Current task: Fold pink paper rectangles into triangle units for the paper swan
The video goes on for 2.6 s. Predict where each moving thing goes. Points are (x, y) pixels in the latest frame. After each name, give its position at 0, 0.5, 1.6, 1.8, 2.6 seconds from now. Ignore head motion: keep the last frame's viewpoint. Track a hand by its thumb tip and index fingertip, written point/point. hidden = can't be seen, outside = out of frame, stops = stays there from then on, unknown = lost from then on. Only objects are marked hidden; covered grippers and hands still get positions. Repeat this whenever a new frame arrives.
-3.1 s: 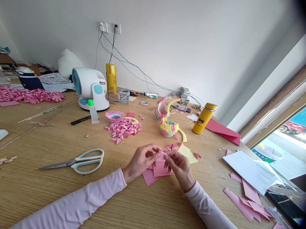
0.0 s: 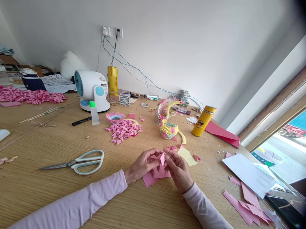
small folded pink paper: (163, 159) (160, 155) (160, 154) (161, 153) (164, 153)
left hand: (164, 161)/(164, 156) (161, 154)/(156, 153) (164, 157)/(163, 163) (165, 160)/(163, 160) (163, 157)/(162, 159)
right hand: (166, 157)/(163, 152) (166, 158)/(165, 156) (165, 157)/(165, 160) (165, 157)/(166, 159) (164, 158)/(166, 163)

